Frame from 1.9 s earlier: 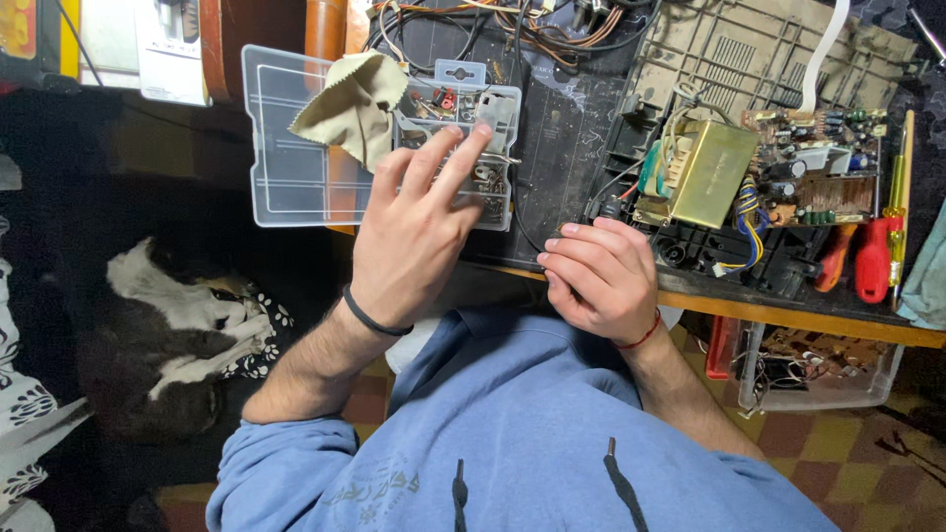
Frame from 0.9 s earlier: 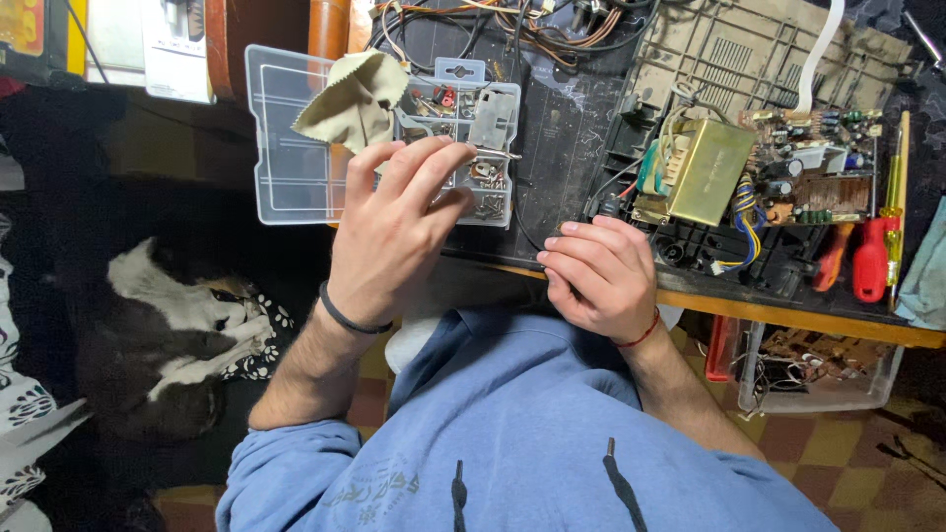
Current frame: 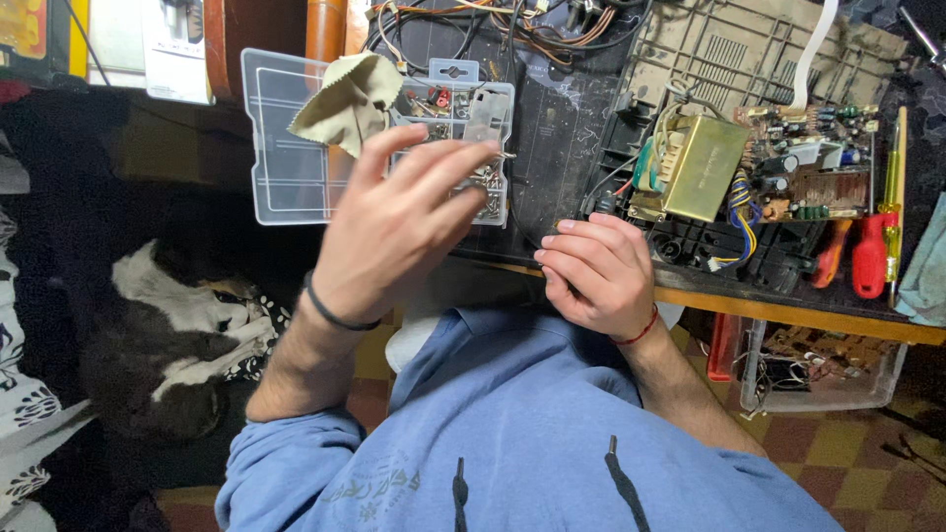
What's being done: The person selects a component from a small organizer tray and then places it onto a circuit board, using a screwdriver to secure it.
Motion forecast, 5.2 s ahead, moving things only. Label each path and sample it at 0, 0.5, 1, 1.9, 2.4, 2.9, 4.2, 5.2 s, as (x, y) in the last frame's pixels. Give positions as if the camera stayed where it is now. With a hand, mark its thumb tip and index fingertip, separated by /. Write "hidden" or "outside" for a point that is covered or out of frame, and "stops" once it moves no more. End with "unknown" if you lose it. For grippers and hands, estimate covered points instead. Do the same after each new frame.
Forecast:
small metal screw: hidden hidden (494, 233) (516, 233) (501, 239) (518, 236) stops
left hand: (482, 195)/(475, 199) (457, 219)/(470, 218) (483, 239)/(495, 236) (446, 222)/(435, 212) (496, 239)/(477, 208) (504, 240)/(478, 201) (519, 256)/(490, 206) (463, 200)/(468, 210)
right hand: (545, 263)/(537, 260) (540, 270)/(532, 260) (500, 235)/(494, 229) (521, 226)/(515, 225) (510, 235)/(505, 234) (527, 233)/(521, 232) (531, 230)/(527, 227) (530, 227)/(531, 230)

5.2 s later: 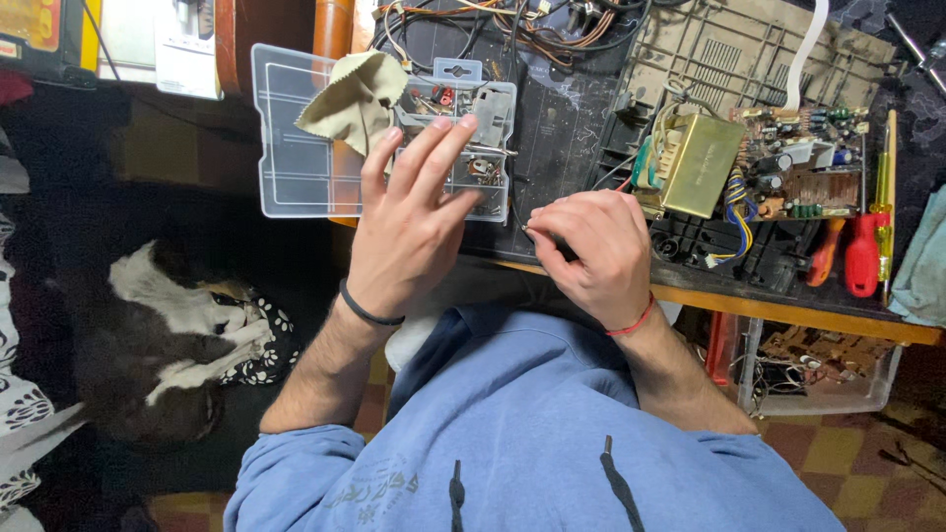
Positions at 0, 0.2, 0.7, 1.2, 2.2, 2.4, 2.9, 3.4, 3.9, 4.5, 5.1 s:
small metal screw: (525, 228) (525, 227) (524, 228) (523, 228) (501, 214) (491, 208) (490, 208) (491, 208) (512, 202) (522, 206) (521, 214)
left hand: (466, 194)/(471, 205) (453, 197)/(457, 214) (443, 196)/(457, 204) (440, 213)/(455, 202) (421, 241)/(427, 206) (431, 237)/(439, 213) (439, 220)/(443, 189) (465, 228)/(470, 206) (438, 216)/(446, 198) (430, 219)/(445, 199) (438, 204)/(448, 189)
right hand: (532, 221)/(533, 224) (534, 222)/(534, 224) (532, 223)/(534, 226) (531, 224)/(532, 227) (512, 210)/(509, 212) (503, 202)/(500, 203) (500, 205)/(500, 205) (501, 206)/(501, 206) (528, 198)/(521, 197) (538, 198)/(528, 201) (536, 209)/(533, 208)

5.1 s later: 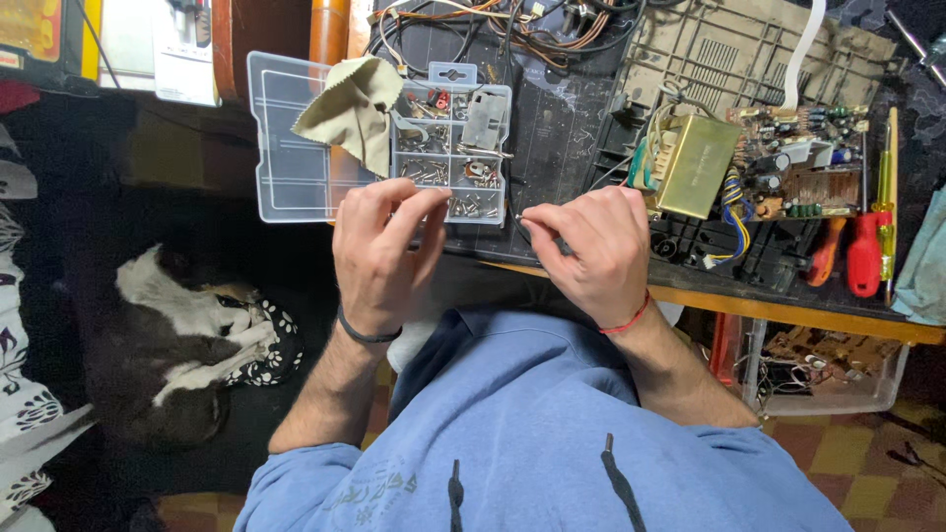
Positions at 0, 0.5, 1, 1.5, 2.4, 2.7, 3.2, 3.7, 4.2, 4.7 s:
small metal screw: (519, 217) (526, 226) (557, 257) (568, 271) (565, 270) (566, 271) (566, 267) (564, 270) (571, 273) (588, 249)
left hand: (436, 208)/(446, 193) (462, 200)/(452, 207) (460, 208)/(455, 212) (461, 190)/(455, 204) (459, 199)/(460, 205) (459, 196)/(455, 206) (482, 195)/(472, 203) (478, 194)/(468, 202) (477, 199)/(465, 205) (554, 247)/(565, 256)
right hand: (534, 212)/(530, 212) (538, 220)/(535, 219) (557, 251)/(561, 245) (569, 267)/(573, 260) (569, 264)/(573, 256) (570, 264)/(574, 257) (571, 261)/(573, 256) (565, 264)/(571, 259) (573, 270)/(579, 262) (592, 249)/(596, 245)

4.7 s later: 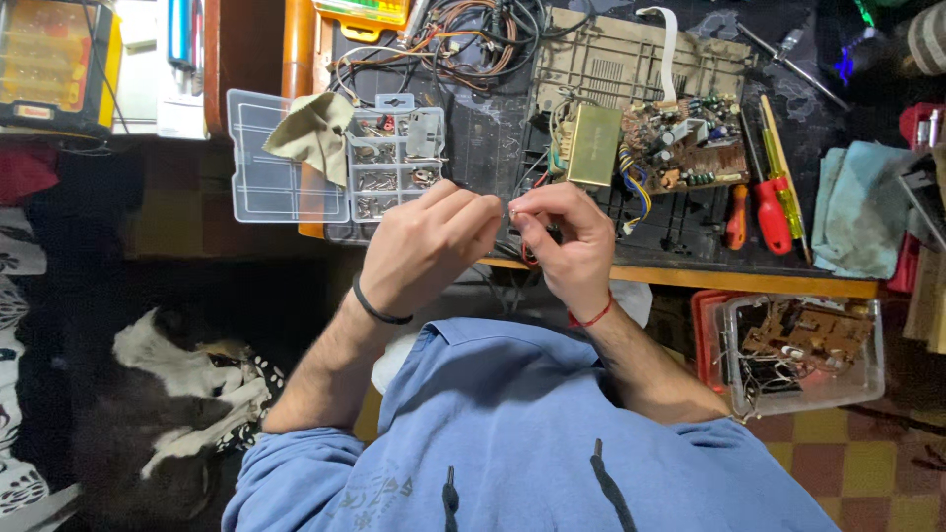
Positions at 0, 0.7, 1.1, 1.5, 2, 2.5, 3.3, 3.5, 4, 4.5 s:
small metal screw: (511, 213) (520, 210) (519, 211) (516, 217) (519, 220) (517, 213) (518, 213) (525, 212) (623, 222) (734, 231)
small metal screw: hidden (515, 211) (514, 213) (511, 217) hidden hidden (512, 210) (519, 211) (611, 223) (713, 232)
left hand: (482, 213)/(491, 217) (511, 213)/(519, 202) (510, 214)/(517, 203) (512, 222)/(511, 198) (511, 219)/(516, 213) (512, 215)/(513, 210) (511, 215)/(512, 206) (517, 216)/(516, 203) (609, 228)/(613, 216) (702, 232)/(713, 222)
right hand: (514, 213)/(517, 208) (519, 214)/(523, 211) (521, 213)/(525, 209) (518, 219)/(522, 213) (517, 216)/(525, 209) (518, 216)/(520, 210) (521, 210)/(519, 200) (524, 209)/(526, 199) (622, 218)/(627, 217) (734, 226)/(744, 230)

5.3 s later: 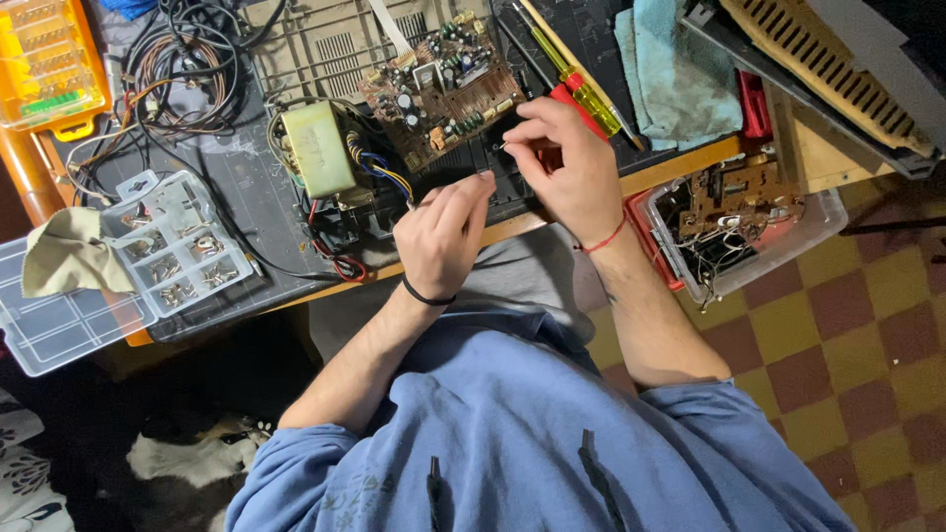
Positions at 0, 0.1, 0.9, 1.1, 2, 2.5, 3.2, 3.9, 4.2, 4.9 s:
small metal screw: (500, 146) (497, 145) (477, 138) (480, 131) hidden hidden hidden hidden hidden hidden
right hand: (504, 140)/(511, 111) (506, 138)/(514, 107) (502, 146)/(477, 129) (502, 144)/(481, 123) (492, 146)/(499, 149) (488, 147)/(503, 151) (491, 148)/(505, 151) (484, 154)/(510, 147) (485, 166)/(493, 132) (490, 147)/(498, 142)

